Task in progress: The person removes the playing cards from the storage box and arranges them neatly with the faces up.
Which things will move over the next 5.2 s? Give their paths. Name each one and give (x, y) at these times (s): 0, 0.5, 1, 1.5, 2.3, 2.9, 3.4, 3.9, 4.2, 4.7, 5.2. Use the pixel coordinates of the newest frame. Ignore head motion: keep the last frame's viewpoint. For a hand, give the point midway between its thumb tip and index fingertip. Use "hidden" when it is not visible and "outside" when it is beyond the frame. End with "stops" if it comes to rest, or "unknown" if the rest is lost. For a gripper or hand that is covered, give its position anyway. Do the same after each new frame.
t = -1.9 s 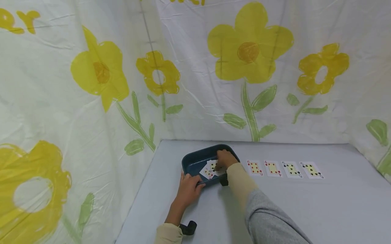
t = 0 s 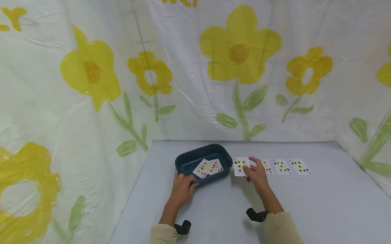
nine of spades playing card: (241, 167) (249, 186) (250, 189) stops
right hand: (244, 162) (253, 181) (255, 186) (257, 188) (250, 169) (231, 154) (218, 154) (209, 162) (207, 167) stops

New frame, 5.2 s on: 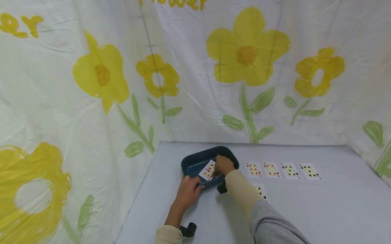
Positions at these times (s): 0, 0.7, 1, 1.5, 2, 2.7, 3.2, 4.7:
red hearts playing card: (216, 169) (214, 162) (219, 160) (250, 168) (273, 186) (277, 192) (277, 193) hidden
right hand: (212, 168) (216, 161) (222, 158) (252, 167) (276, 185) (283, 192) (284, 192) (253, 163)

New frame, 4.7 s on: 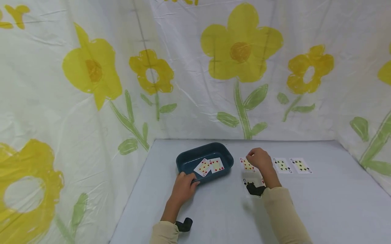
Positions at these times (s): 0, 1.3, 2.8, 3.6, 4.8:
four of hearts playing card: (216, 165) (216, 165) (209, 163) (208, 160) (252, 169)
right hand: (247, 159) (213, 161) (211, 164) (210, 158) (255, 168)

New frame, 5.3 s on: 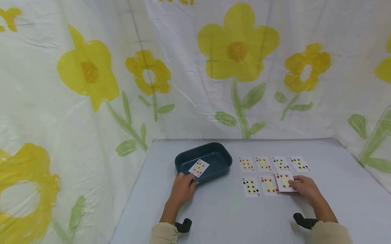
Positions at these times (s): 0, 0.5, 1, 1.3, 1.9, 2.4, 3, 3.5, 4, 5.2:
right hand: (289, 181) (294, 187) stops

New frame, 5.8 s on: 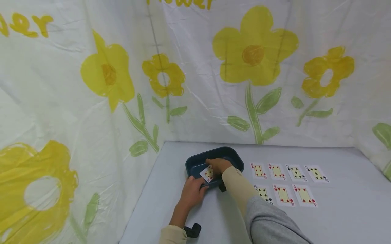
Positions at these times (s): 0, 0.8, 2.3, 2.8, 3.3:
red diamonds playing card: (208, 174) (215, 172) (275, 172) (319, 193) hidden
right hand: (207, 171) (216, 171) (280, 170) (326, 194) unknown

